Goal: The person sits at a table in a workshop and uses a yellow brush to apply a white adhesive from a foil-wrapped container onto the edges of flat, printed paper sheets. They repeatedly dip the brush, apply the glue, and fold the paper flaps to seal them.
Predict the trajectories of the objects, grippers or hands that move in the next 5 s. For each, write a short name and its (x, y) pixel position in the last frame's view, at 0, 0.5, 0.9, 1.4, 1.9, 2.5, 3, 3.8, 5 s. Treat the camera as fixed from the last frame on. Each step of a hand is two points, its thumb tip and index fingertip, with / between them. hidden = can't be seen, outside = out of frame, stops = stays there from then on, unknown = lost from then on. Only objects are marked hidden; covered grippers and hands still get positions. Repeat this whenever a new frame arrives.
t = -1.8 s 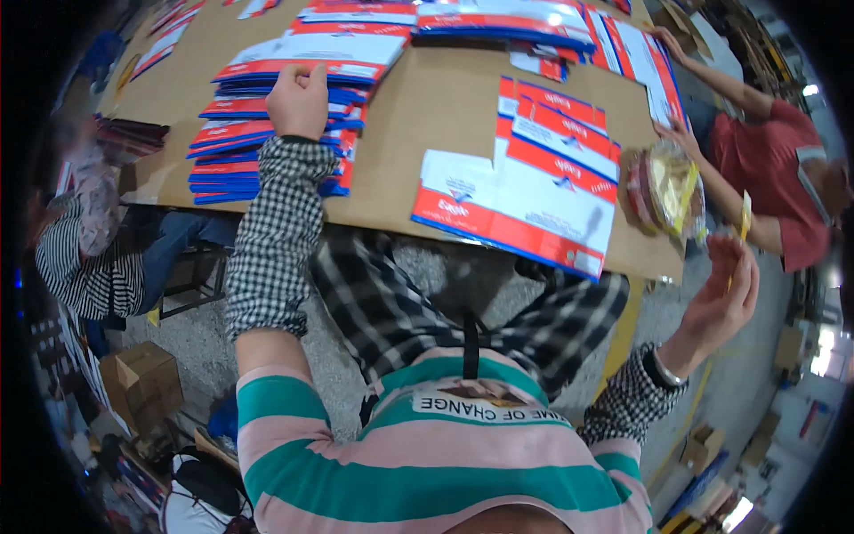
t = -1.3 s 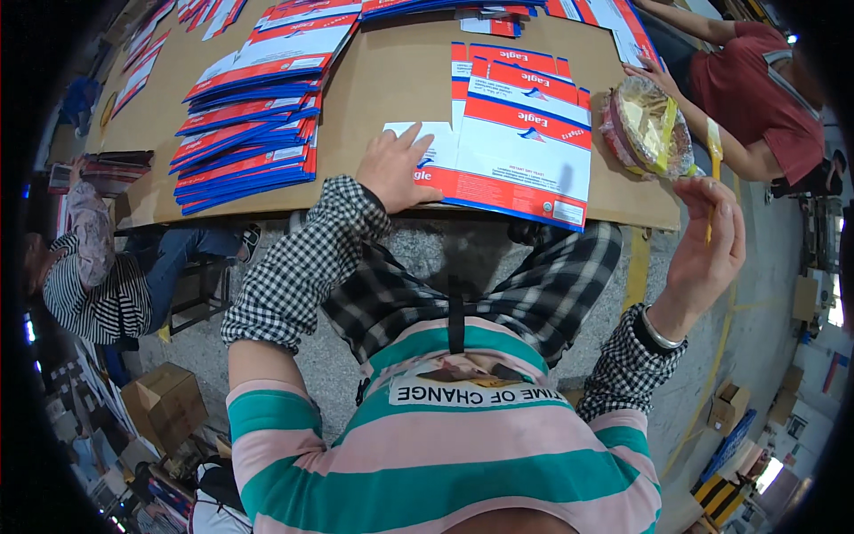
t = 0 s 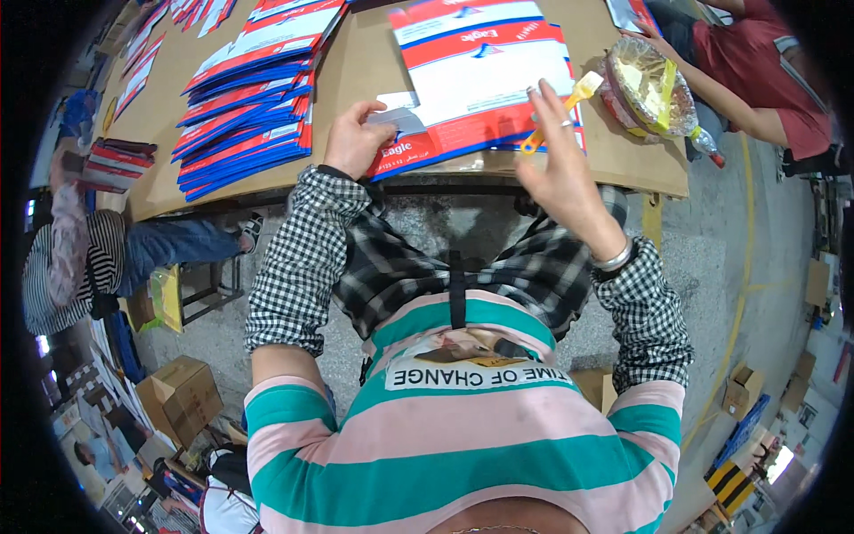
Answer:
yellow glue brush: (560, 113) (700, 100) (663, 96) (648, 86) (685, 70) (655, 76) (658, 82) (640, 72) (661, 62)
left hand: (391, 127)/(385, 122) (380, 125)/(380, 113) (376, 132)/(378, 119) (376, 132)/(377, 120) (374, 133)/(376, 119) (364, 138)/(366, 124) (356, 144)/(356, 129) stops
right hand: (528, 156)/(532, 94) (715, 99)/(712, 98) (666, 87)/(670, 91) (647, 79)/(651, 80) (696, 63)/(695, 66) (662, 64)/(664, 71) (663, 72)/(667, 78) (645, 58)/(651, 61) (664, 50)/(671, 54)

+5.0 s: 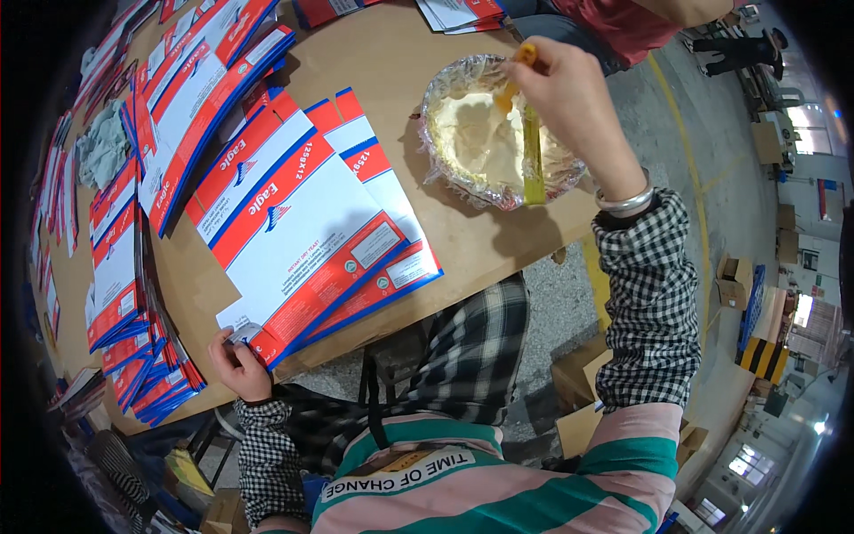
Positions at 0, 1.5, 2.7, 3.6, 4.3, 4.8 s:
yellow glue brush: (512, 83) (508, 72) (522, 111) (495, 120) (517, 124) (563, 89)
left hand: (237, 346)/(229, 331) (237, 342)/(229, 329) (237, 344)/(230, 330) (236, 342)/(228, 329) (239, 341)/(231, 326) (245, 328)/(237, 312)
right hand: (511, 62)/(525, 58) (510, 56)/(515, 58) (534, 116)/(529, 103) (503, 102)/(507, 103) (536, 105)/(533, 107) (621, 85)/(606, 78)

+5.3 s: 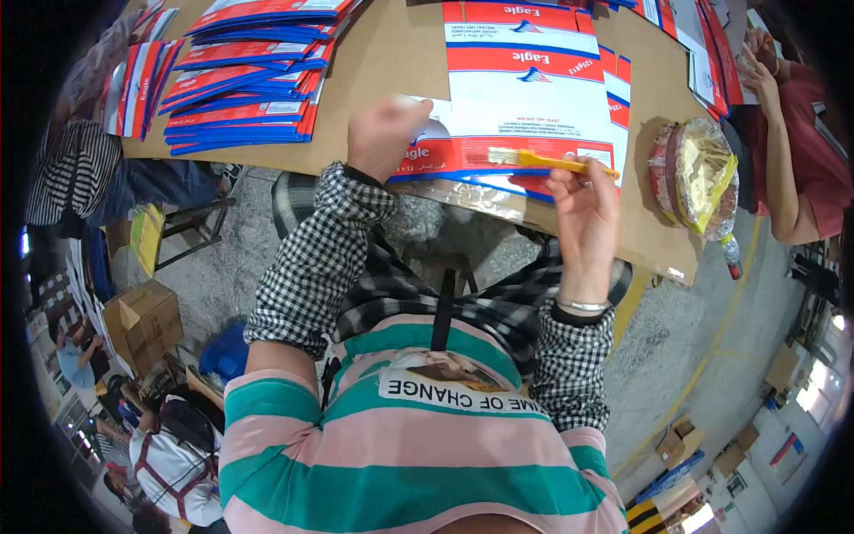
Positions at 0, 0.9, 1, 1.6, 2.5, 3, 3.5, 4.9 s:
yellow glue brush: (550, 163) (522, 163) (522, 166) (513, 166) (503, 170) (504, 173) (506, 173) (509, 178)
red, white and blue printed Eagle carton sheet: (523, 104) (542, 110) (546, 115) (551, 128) (549, 129) (550, 126) (548, 125) (555, 136)
left hand: (423, 107)/(411, 125) (397, 162)/(400, 150) (397, 166)/(402, 154) (400, 190)/(418, 174) (398, 190)/(415, 175) (400, 193)/(417, 174) (400, 191)/(417, 174) (403, 185)/(418, 170)
right hand: (600, 164)/(585, 157) (572, 148)/(552, 149) (571, 148)/(550, 150) (552, 157)/(532, 155) (534, 165)/(517, 159) (533, 163)/(517, 160) (534, 162)/(521, 160) (538, 174)/(521, 169)

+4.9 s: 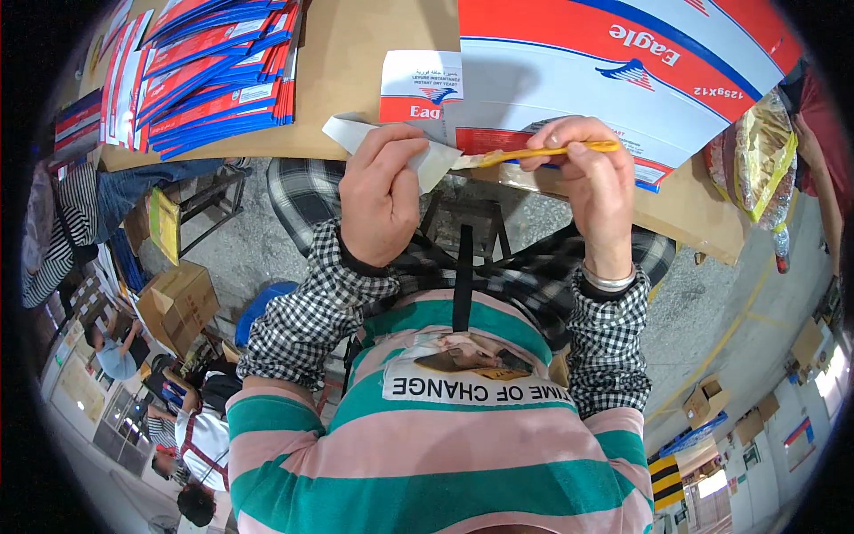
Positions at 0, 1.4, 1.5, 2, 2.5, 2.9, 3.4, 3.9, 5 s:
yellow glue brush: (536, 152) (508, 180) (508, 194) (498, 191) (504, 187) (491, 193) (504, 189) (499, 187) (532, 155)
red, white and blue printed Eagle carton sheet: (595, 96) (584, 84) (583, 83) (579, 77) (577, 77) (575, 76) (566, 73) (567, 73) (600, 112)
left hand: (403, 166)/(420, 145) (402, 150)/(418, 132) stops
right hand: (574, 147)/(551, 141) (552, 222)/(523, 202) (550, 227)/(521, 211) (536, 227)/(507, 210) (537, 224)/(512, 205) (527, 228)/(499, 210) (543, 227)/(514, 209) (536, 218)/(507, 203) (565, 174)/(541, 164)

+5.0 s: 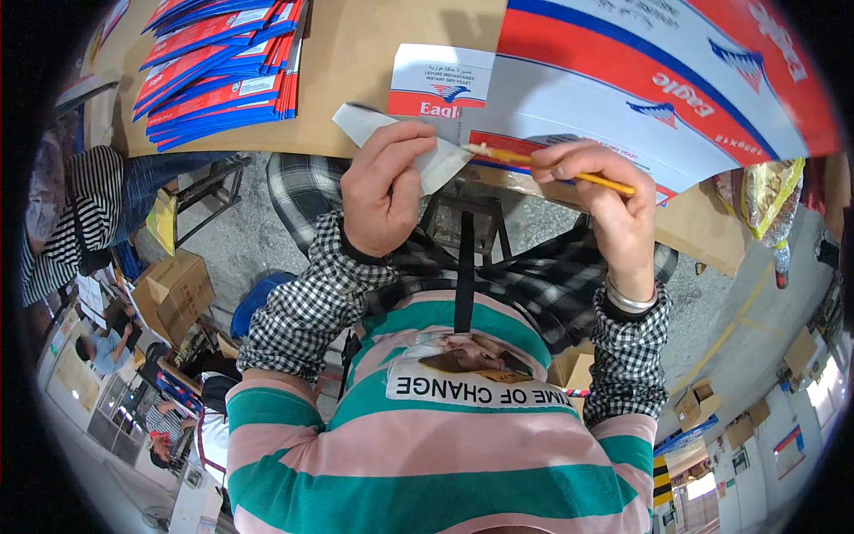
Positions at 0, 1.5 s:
yellow glue brush: (547, 166) (530, 171)
red, white and blue printed Eagle carton sheet: (617, 125) (603, 101)
right hand: (578, 186)/(555, 177) (567, 199)/(539, 184)

